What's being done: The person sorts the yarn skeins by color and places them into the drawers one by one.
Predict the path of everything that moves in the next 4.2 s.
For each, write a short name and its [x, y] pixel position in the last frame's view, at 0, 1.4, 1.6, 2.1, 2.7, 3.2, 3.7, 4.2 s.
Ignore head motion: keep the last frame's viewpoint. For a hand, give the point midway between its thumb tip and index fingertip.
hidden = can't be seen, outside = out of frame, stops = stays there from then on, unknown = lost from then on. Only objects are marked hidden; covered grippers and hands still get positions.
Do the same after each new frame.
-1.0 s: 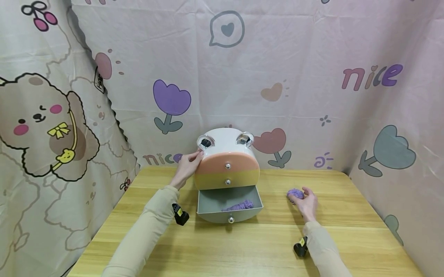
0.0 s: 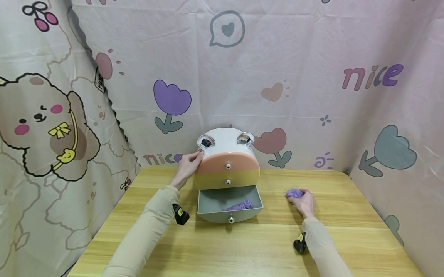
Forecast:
purple yarn skein: [295, 194] [278, 185] [270, 186] [252, 189] [232, 200] [225, 195] stops
right hand: [293, 196] [274, 188] [266, 189] [248, 191] [234, 194] [238, 194] [243, 195] [239, 207]

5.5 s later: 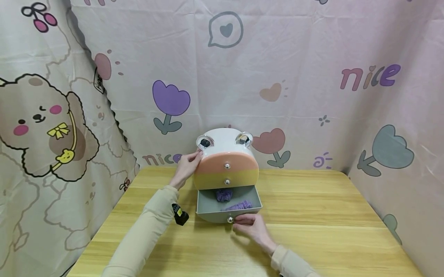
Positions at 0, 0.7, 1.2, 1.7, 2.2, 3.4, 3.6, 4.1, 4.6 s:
gray-green drawer with silver knob: [228, 207] [229, 207] [228, 207] [228, 206] [228, 202] [227, 196] stops
right hand: [229, 226] [226, 225] [226, 223] [226, 220] [225, 213] [223, 202] stops

